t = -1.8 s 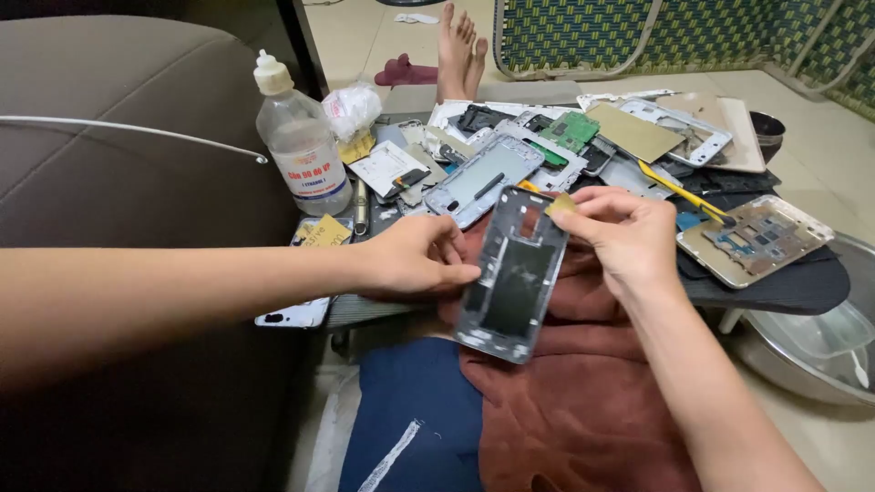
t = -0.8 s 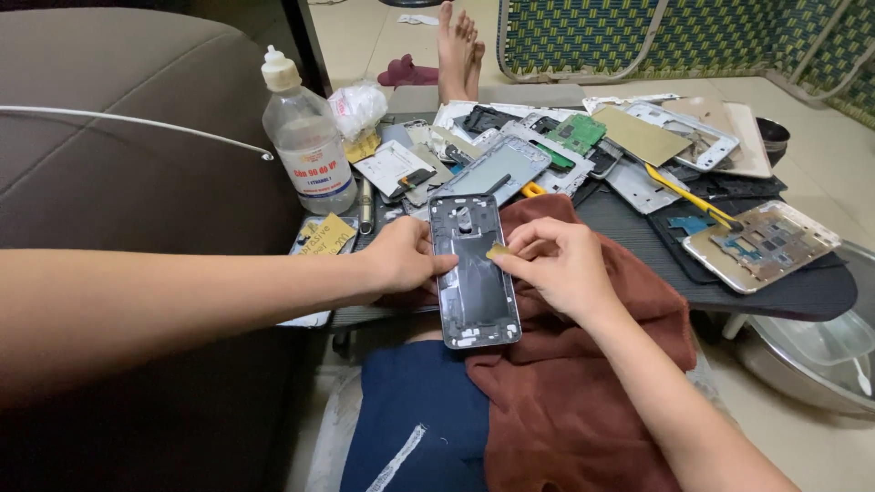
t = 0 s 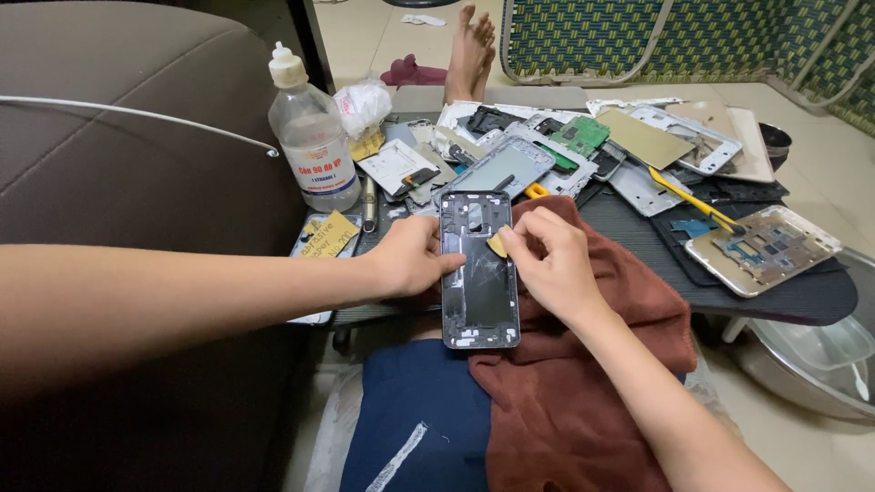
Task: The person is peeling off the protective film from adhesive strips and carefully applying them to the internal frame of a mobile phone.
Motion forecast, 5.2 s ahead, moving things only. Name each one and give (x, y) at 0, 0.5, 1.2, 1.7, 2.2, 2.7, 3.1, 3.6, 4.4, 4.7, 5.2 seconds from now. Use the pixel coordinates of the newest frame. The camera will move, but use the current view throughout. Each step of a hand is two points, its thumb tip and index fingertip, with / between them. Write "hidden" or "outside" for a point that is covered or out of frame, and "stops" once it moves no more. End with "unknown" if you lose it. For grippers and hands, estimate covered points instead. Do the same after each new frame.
left hand: (461, 262)/(440, 253) (456, 257)/(441, 254) (456, 259)/(444, 256) (456, 259)/(443, 256) (456, 260)/(442, 258) (457, 261)/(442, 258) (456, 258)/(444, 257) (459, 260)/(445, 259) (462, 268)/(448, 262) (415, 295)/(403, 278) (379, 294)/(375, 287)

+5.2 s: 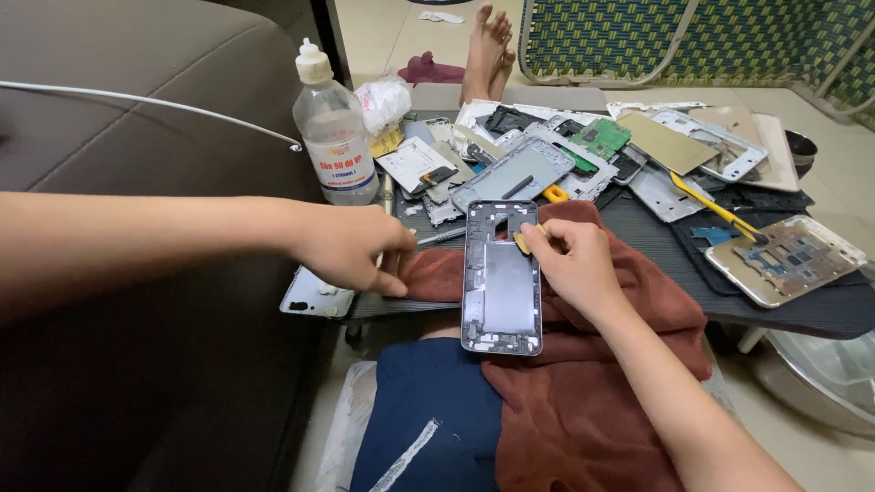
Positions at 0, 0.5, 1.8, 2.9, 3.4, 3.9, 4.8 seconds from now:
left hand: (397, 288)/(393, 282) (403, 295)/(395, 288) (414, 306)/(412, 290) (405, 310)/(406, 293) (415, 302)/(413, 287) (480, 269)/(466, 266) (419, 283)/(411, 283)

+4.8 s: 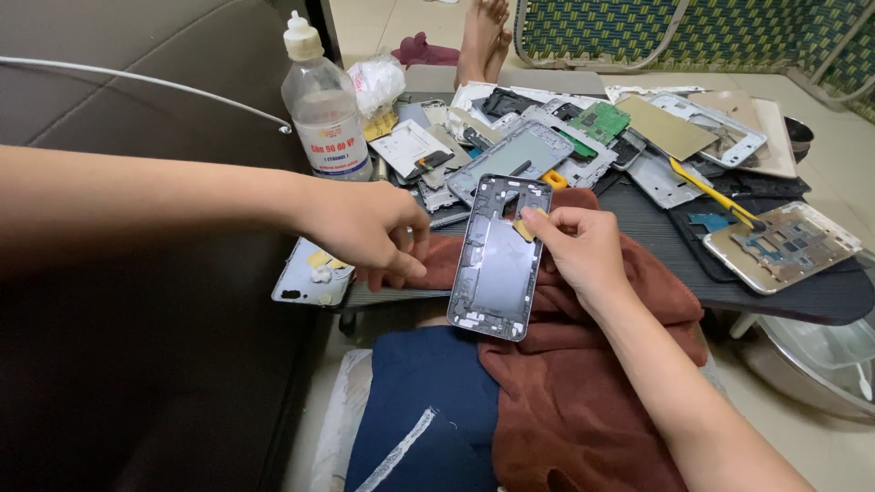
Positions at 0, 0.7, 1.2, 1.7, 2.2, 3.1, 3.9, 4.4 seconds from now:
left hand: (413, 273)/(405, 272) (402, 253)/(395, 257) (415, 270)/(407, 270) (449, 282)/(440, 282) (428, 296)/(419, 289) (431, 266)/(422, 266) (429, 279)/(418, 281) (456, 284)/(443, 283)

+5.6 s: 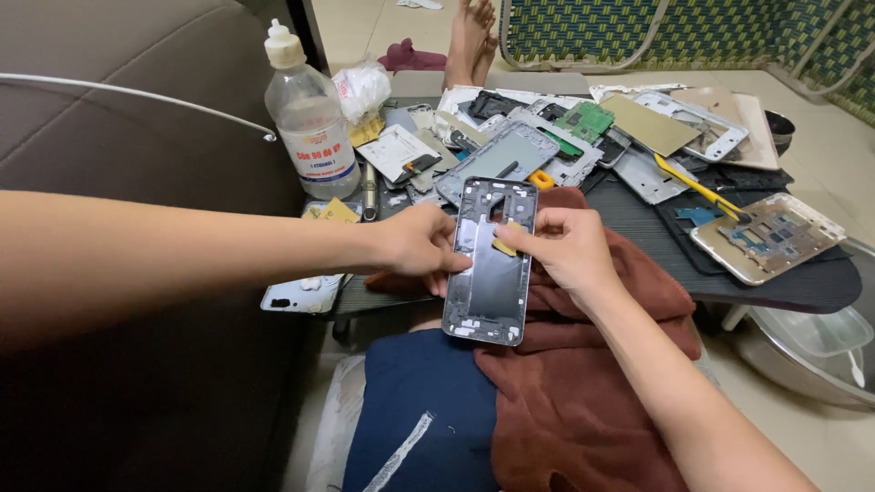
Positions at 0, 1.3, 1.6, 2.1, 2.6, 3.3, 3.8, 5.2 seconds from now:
small yellow adhesive piece: (505, 246) (492, 209) (499, 214) (503, 217) (475, 214) (478, 208) (476, 210) (490, 197)
right hand: (493, 228)/(514, 245) (496, 215)/(522, 247) (495, 219)/(520, 198) (494, 226)/(519, 207) (470, 217)/(485, 207) (474, 212)/(486, 202) (475, 210)/(489, 198) (483, 201)/(497, 193)

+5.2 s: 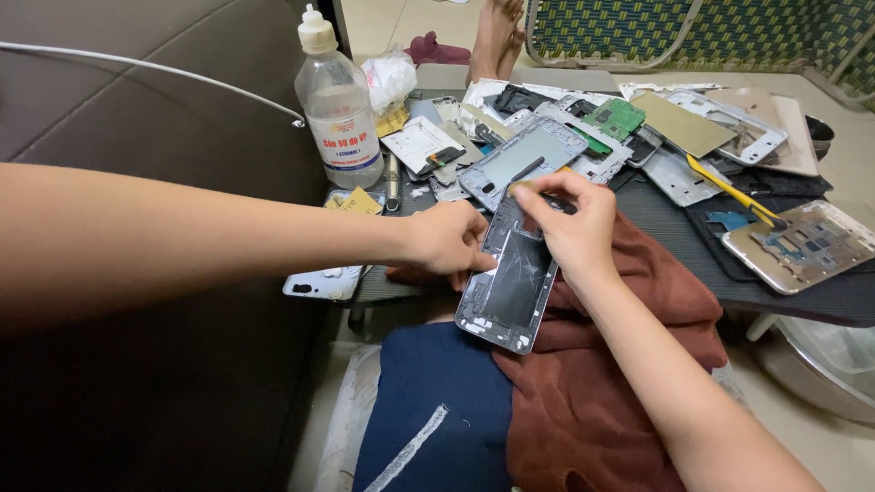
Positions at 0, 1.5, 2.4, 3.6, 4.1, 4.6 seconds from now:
black phone internal frame: (513, 271) (507, 253) (504, 255) stops
small yellow adhesive piece: (517, 190) (532, 191) (543, 194) (544, 195) (543, 196) (537, 200)
left hand: (490, 262)/(473, 263) (481, 248)/(465, 255) (480, 253)/(466, 258) (482, 238)/(468, 249) (478, 241)/(464, 243) (478, 241)/(462, 245)
right hand: (509, 193)/(524, 186) (519, 193)/(535, 186) (532, 195)/(548, 190) (538, 196)/(551, 190) (539, 198)/(551, 196) (534, 205)/(548, 201)

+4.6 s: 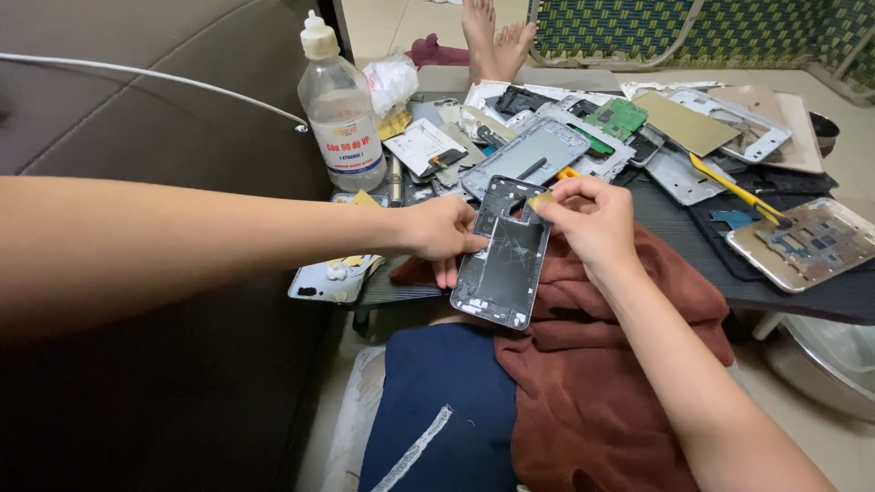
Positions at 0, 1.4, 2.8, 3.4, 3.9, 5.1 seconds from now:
small yellow adhesive piece: (540, 201) (539, 204) (533, 203) (540, 203) (535, 204) (499, 198)
right hand: (537, 206)/(551, 202) (537, 209)/(547, 202) (538, 204)/(546, 195) (539, 205)/(550, 195) (536, 207)/(543, 197) (496, 206)/(504, 203)

